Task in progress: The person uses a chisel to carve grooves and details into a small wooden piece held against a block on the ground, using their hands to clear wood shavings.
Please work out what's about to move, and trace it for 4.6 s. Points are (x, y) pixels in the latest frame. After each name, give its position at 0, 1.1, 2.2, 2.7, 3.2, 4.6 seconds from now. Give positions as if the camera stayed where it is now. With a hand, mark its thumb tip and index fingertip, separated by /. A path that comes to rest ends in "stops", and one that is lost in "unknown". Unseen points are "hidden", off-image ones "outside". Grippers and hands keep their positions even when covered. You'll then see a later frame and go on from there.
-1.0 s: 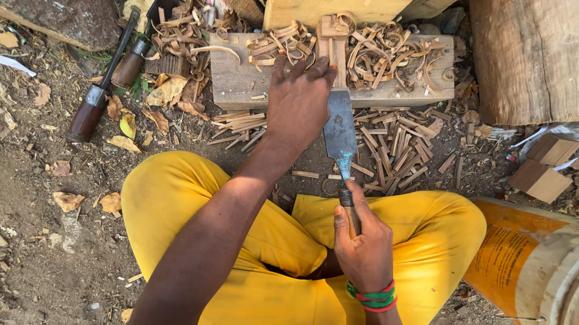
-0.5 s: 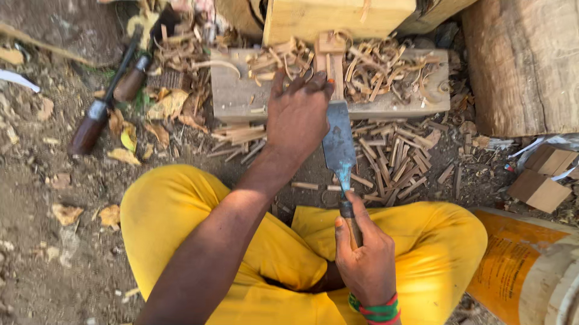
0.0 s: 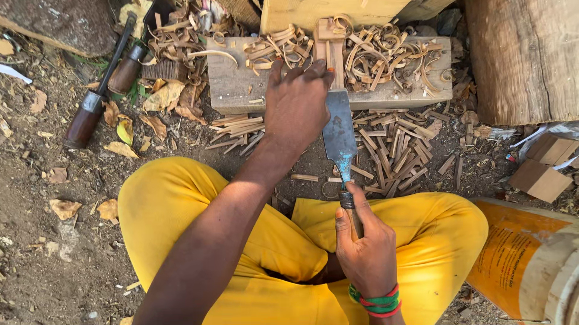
wide flat chisel with wooden handle: (343, 164) (341, 165) (341, 165) (340, 163) (334, 152) (347, 163)
left hand: (309, 101)/(328, 81) (314, 98)/(329, 76) (315, 95)/(329, 76) (315, 95)/(329, 73) (338, 136)/(336, 116) (315, 80)/(330, 67)
right hand: (340, 210)/(351, 183) (336, 208)/(348, 181) (336, 210)/(348, 184) (334, 207)/(344, 178) (329, 196)/(337, 167) (343, 207)/(353, 184)

